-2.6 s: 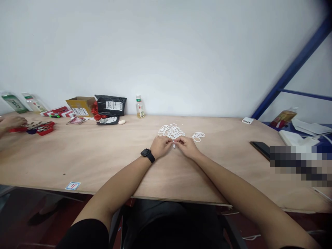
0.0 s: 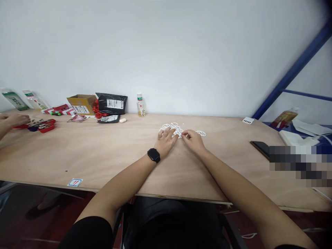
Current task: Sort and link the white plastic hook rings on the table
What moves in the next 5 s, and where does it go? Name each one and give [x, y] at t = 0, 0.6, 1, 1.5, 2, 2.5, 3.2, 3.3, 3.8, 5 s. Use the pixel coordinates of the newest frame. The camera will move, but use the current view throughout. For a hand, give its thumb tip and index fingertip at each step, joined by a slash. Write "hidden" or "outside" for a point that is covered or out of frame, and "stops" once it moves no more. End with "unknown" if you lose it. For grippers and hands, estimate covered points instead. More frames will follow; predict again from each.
left hand: [174, 139]/[177, 136] [171, 143]/[171, 142] [173, 141]/[172, 141] [175, 139]/[174, 140] [175, 140]/[174, 141] [174, 140]/[174, 142] [175, 147]/[175, 140] [175, 147]/[173, 140] [172, 143]/[170, 139] [176, 140]/[177, 139]
right hand: [183, 135]/[182, 135] [178, 143]/[173, 140] [177, 140]/[176, 141] [177, 139]/[174, 138] [176, 140]/[176, 139] [176, 139]/[176, 140] [182, 138]/[181, 135] [179, 140]/[177, 137] [177, 144]/[176, 145] [178, 139]/[175, 138]

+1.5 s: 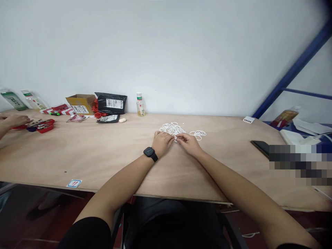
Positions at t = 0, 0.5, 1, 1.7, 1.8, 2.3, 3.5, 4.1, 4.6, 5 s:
white plastic hook ring: hidden hidden hidden hidden hidden [173, 142] [176, 139] [174, 139] [188, 134] hidden
left hand: [174, 139]/[174, 139] [174, 140]/[174, 141] [174, 140]/[173, 142] [174, 146]/[175, 139] [174, 146]/[173, 139] [172, 143]/[170, 139] [175, 139]/[176, 139] [174, 138]/[174, 138] [176, 149]/[175, 146] [175, 142]/[177, 140]
right hand: [176, 139]/[174, 137] [176, 140]/[176, 139] [175, 139]/[176, 140] [182, 137]/[180, 134] [179, 139]/[177, 136] [177, 144]/[175, 144] [177, 139]/[174, 137] [176, 139]/[174, 136] [189, 134]/[185, 131] [179, 141]/[177, 141]

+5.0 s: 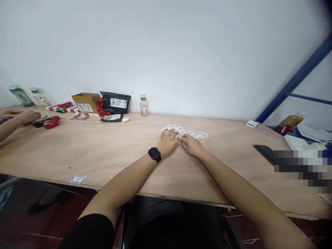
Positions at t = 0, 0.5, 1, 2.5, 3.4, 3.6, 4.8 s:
white plastic hook ring: hidden [177, 142] [178, 141] [184, 138] [180, 140] [180, 140] [186, 133]
left hand: [178, 143]/[180, 141] [176, 141]/[174, 143] [174, 138]/[174, 140] [169, 137]/[172, 131] [178, 140]/[178, 138] [179, 140]/[179, 139] [175, 137]/[177, 134]
right hand: [182, 142]/[180, 142] [180, 141]/[177, 139] [180, 141]/[177, 138] [188, 137]/[188, 142] [182, 138]/[185, 145] [180, 139]/[184, 146] [189, 134]/[186, 133]

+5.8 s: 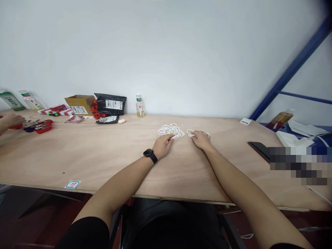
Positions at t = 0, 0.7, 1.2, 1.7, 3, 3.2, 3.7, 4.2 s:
white plastic hook ring: hidden [177, 138] [174, 142] [185, 131] hidden hidden hidden hidden
left hand: [173, 140]/[176, 136] [177, 142]/[177, 138] [174, 140]/[175, 141] [174, 142]/[175, 138] [172, 146]/[173, 142] [175, 142]/[174, 141] [175, 141]/[175, 143] [176, 148]/[177, 139]
right hand: [192, 136]/[191, 133] [178, 136]/[177, 136] [175, 140]/[175, 141] [188, 132]/[186, 131] [175, 144]/[171, 143] [175, 141]/[173, 139] [175, 141]/[175, 141] [187, 133]/[186, 131]

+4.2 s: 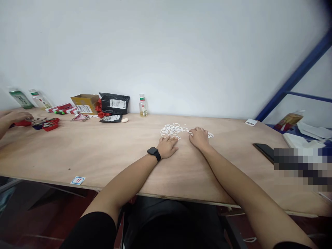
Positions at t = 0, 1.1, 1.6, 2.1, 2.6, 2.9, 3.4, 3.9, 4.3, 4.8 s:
white plastic hook ring: hidden [176, 141] [176, 142] [179, 138] [189, 133] hidden hidden hidden hidden hidden
white plastic hook ring: hidden hidden hidden hidden hidden [172, 138] [176, 138] [174, 141] [174, 141] [193, 139]
left hand: [178, 147]/[179, 139] [174, 140]/[175, 139] [175, 139]/[175, 141] [173, 139]/[173, 137] [167, 141]/[168, 140] [169, 139]/[170, 140] [174, 139]/[174, 137] [174, 139]/[175, 140] [174, 138]/[174, 139] [168, 141]/[168, 141]
right hand: [190, 134]/[188, 131] [176, 139]/[174, 139] [175, 139]/[174, 140] [180, 136]/[177, 136] [190, 133]/[189, 133] [177, 140]/[175, 136] [176, 138]/[176, 135] [175, 139]/[174, 138] [176, 138]/[175, 138] [194, 132]/[192, 133]

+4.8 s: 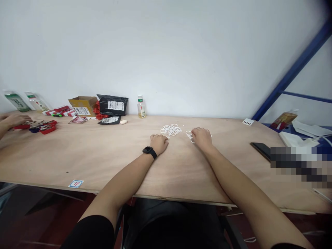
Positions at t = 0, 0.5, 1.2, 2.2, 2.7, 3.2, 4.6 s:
bunch of white plastic hook rings: [171, 129] [171, 129] [171, 129] [171, 129] [167, 129] hidden [174, 154]
white plastic hook ring: hidden [175, 137] [174, 141] [188, 135] hidden hidden hidden
left hand: [168, 142]/[168, 142] [173, 140]/[174, 135] [173, 139]/[173, 140] [173, 144]/[170, 134] [174, 145]/[167, 133] [173, 148]/[163, 131] [172, 144]/[172, 142]
right hand: [193, 133]/[191, 133] [177, 137]/[175, 135] [175, 139]/[174, 139] [188, 135]/[186, 133] [167, 131]/[171, 123] [162, 137]/[160, 134] [174, 141]/[171, 140]

